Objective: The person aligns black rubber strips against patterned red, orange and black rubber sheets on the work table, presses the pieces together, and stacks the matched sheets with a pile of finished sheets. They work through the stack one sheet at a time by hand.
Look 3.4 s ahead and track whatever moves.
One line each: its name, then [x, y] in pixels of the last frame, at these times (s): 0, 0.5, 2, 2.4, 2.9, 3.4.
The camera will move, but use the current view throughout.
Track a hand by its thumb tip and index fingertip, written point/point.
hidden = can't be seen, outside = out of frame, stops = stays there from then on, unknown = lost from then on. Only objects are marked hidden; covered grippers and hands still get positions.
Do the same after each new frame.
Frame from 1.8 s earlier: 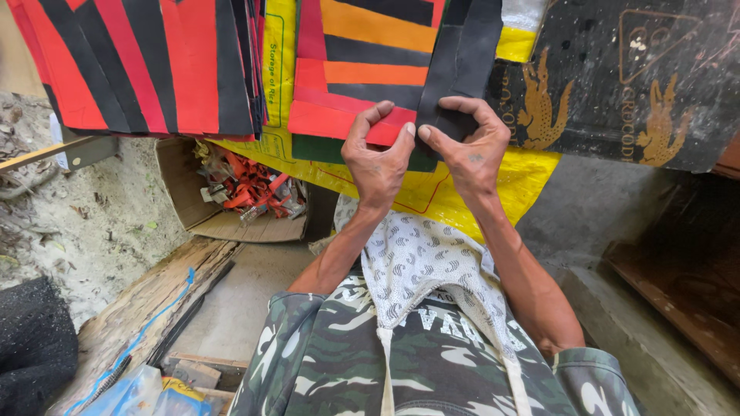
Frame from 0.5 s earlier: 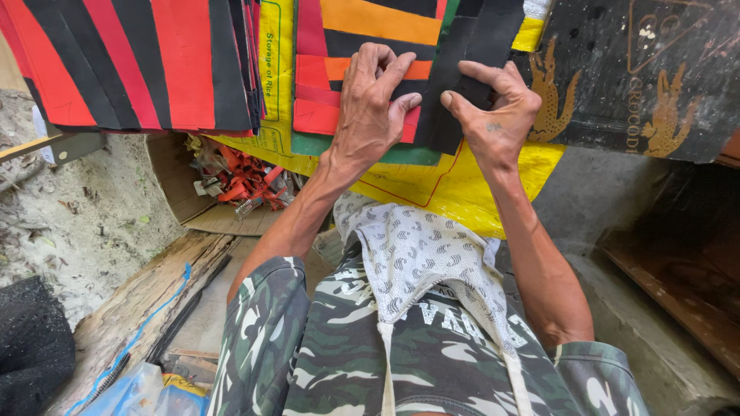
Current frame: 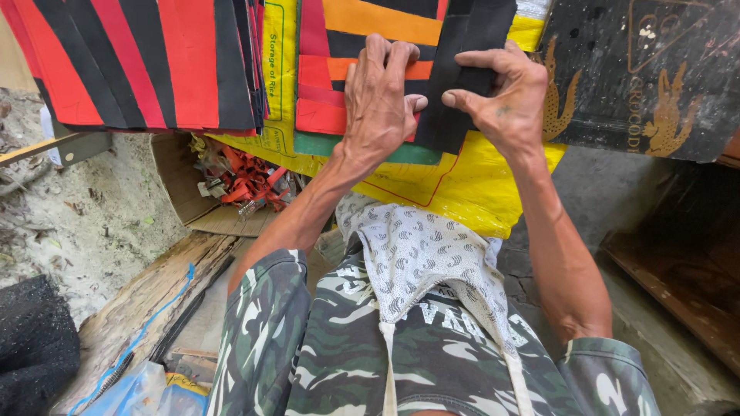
black rubber strip: [465, 64] [466, 64] [463, 62] [467, 61] [463, 72] [459, 77]
left hand: [416, 101]/[412, 55] [415, 85]/[411, 57] [428, 67]/[413, 54] [421, 28]/[418, 9] [431, 27]/outside [430, 32]/outside
right hand: [442, 97]/[460, 58] [446, 92]/[463, 64] [446, 71]/[463, 39] [444, 74]/[464, 40] [444, 60]/[459, 30] [442, 61]/[459, 33]

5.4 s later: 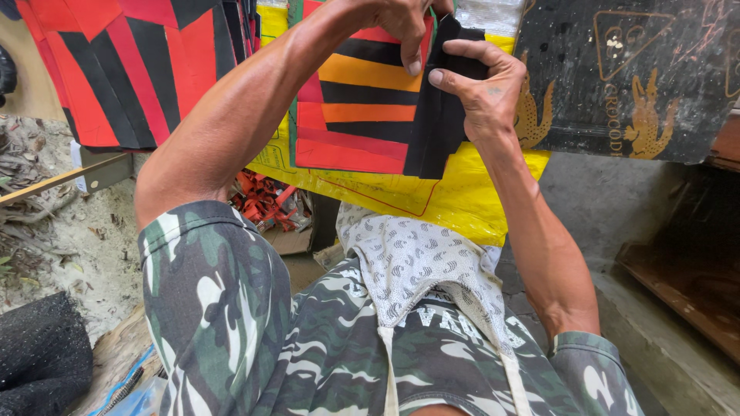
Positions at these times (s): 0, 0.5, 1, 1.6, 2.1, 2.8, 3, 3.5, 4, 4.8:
right hand: [432, 78]/[447, 47] [429, 79]/[445, 49] [435, 72]/[452, 41] [437, 73]/[454, 42] [436, 74]/[452, 45] [442, 61]/[454, 37] [441, 57]/[458, 28] [444, 46]/[452, 23] [441, 40]/[450, 14] [428, 60]/[454, 9]

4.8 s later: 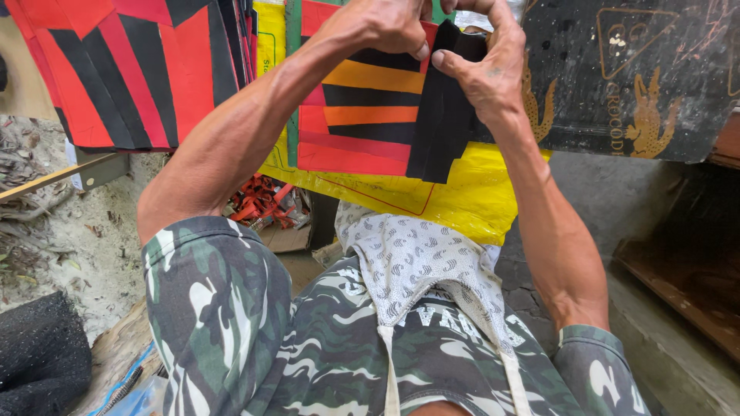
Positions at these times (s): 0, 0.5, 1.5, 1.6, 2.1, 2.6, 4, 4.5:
red, yellow-orange and black striped rubber sheet: [364, 97] [363, 98] [358, 67] [360, 68] [363, 68] [363, 63] [188, 3] [133, 75]
black rubber strip: [447, 103] [446, 103] [458, 63] [461, 64] [465, 60] [461, 53] outside outside
left hand: [428, 55]/[445, 6] [423, 62]/[432, 15] [410, 71]/[408, 44] [414, 75]/[416, 44] [424, 88]/[421, 48] [425, 93]/[419, 42] [210, 81]/[150, 42] [194, 154]/[124, 123]
right hand: [428, 57]/[455, 6] [423, 72]/[450, 11] [432, 43]/outside [438, 44]/outside [437, 74]/outside [445, 101]/[509, 19] [511, 56]/[529, 18] [526, 58]/[540, 26]

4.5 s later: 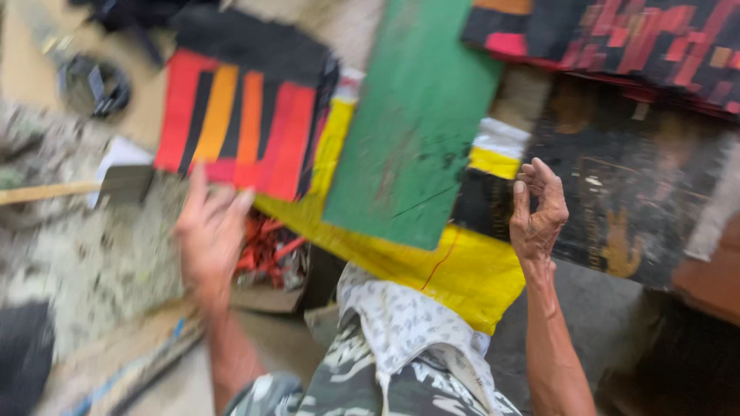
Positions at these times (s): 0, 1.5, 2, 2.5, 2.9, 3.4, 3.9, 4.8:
black rubber sheet with brown, red and pink stripes: hidden hidden [419, 138] [438, 132] [413, 137] [380, 143] [392, 136] [390, 124]
black patched rubber strip: hidden hidden [459, 131] [613, 142] [475, 169] stops
left hand: [250, 193]/[203, 158] outside [424, 201]/[436, 161] [404, 171]/[416, 158] unknown
right hand: [525, 178]/[537, 158] [555, 66]/outside [447, 173]/[476, 137] [563, 169]/[581, 154] [480, 204]/[472, 185] [480, 212]/[470, 194] stops

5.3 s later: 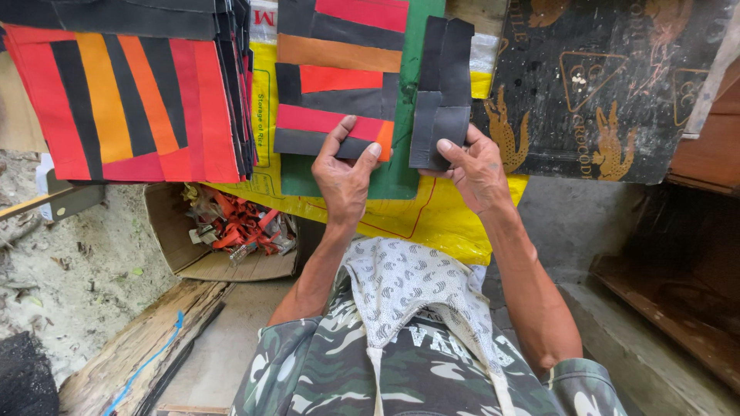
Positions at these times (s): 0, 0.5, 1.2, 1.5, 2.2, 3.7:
black rubber sheet with brown, red and pink stripes: [340, 69] [349, 80] stops
left hand: [375, 145]/[355, 118] [385, 156]/[370, 123] [390, 159]/[372, 124] [390, 159]/[371, 125] [394, 156]/[376, 126] [391, 145]/[372, 124]
right hand: [443, 143]/[438, 125] [424, 144]/[434, 119] [424, 148]/[434, 123] [424, 148]/[433, 125] [415, 154]/[429, 126] [411, 152]/[422, 129]

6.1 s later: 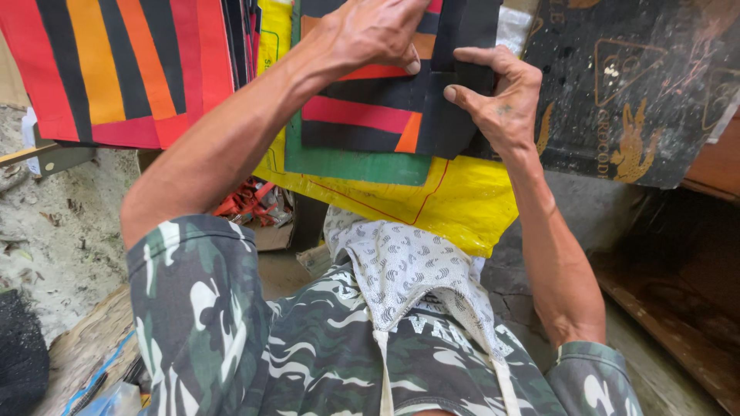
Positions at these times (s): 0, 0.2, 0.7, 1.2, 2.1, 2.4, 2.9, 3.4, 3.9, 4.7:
black rubber sheet with brown, red and pink stripes: [368, 60] [363, 72] [359, 77] [355, 82] [353, 85] [355, 85] [356, 87] [360, 94] stops
black patched rubber strip: [462, 69] [454, 96] [447, 98] [446, 102] [446, 104] [445, 106] [444, 110] [450, 109] [446, 111] [448, 115]
left hand: [410, 68]/[426, 2] [415, 64]/[437, 6] [407, 81]/[438, 39] [408, 81]/[443, 36] [412, 80]/[443, 36] [414, 81]/[445, 36] [413, 81]/[442, 36] [417, 81]/[445, 35] [423, 74]/[448, 37] [429, 62]/[449, 24]
right hand: [445, 94]/[459, 54] [437, 86]/[447, 45] [428, 92]/[448, 45] [428, 90]/[452, 47] [428, 89]/[452, 48] [435, 85]/[451, 53] [437, 86]/[453, 57] [439, 84]/[458, 46] [445, 80]/[464, 49] [446, 67]/[465, 41]

